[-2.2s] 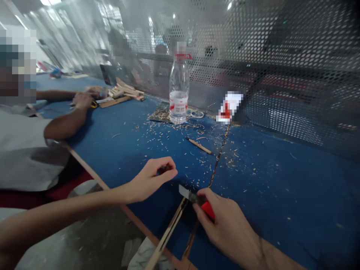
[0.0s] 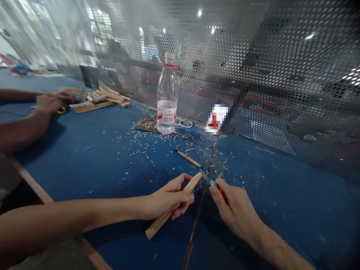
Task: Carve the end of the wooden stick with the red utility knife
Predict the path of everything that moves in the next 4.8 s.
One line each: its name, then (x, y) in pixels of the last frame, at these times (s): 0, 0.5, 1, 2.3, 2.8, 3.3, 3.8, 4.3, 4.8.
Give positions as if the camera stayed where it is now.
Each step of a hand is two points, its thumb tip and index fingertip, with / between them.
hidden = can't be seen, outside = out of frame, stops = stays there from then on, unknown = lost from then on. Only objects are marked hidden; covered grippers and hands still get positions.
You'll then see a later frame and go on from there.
red utility knife: (215, 187) (207, 194) (206, 194) (205, 201) (211, 184) (199, 200) (223, 175) (216, 176) (216, 176)
flat wooden stick: (174, 205) (171, 213) (170, 216) (166, 221) (163, 223) (164, 227) (167, 229) (167, 220) (163, 222)
left hand: (199, 194)/(192, 188) (202, 191)/(193, 197) (201, 193)/(193, 202) (198, 205)/(180, 216) (191, 205)/(178, 220) (194, 204)/(178, 223) (192, 209)/(179, 224) (190, 182)/(190, 199) (186, 182)/(181, 205)
right hand: (210, 186)/(219, 200) (201, 192)/(211, 206) (199, 193)/(206, 204) (200, 202)/(206, 210) (208, 184)/(214, 193) (194, 202)/(201, 213) (213, 175)/(220, 187) (211, 177)/(220, 184) (211, 178)/(220, 184)

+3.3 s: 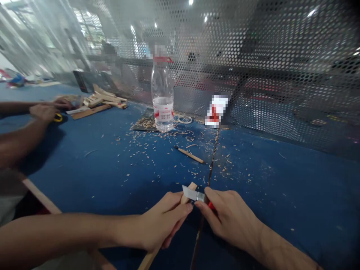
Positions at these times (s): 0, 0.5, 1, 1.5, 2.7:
red utility knife: (202, 198) (226, 169) (220, 171) stops
left hand: (197, 202)/(182, 223) (196, 208)/(183, 223) (190, 181)/(192, 197) (188, 180)/(184, 205) (184, 181)/(175, 212)
right hand: (197, 201)/(206, 210) (216, 170)/(224, 182) (215, 172)/(224, 179) stops

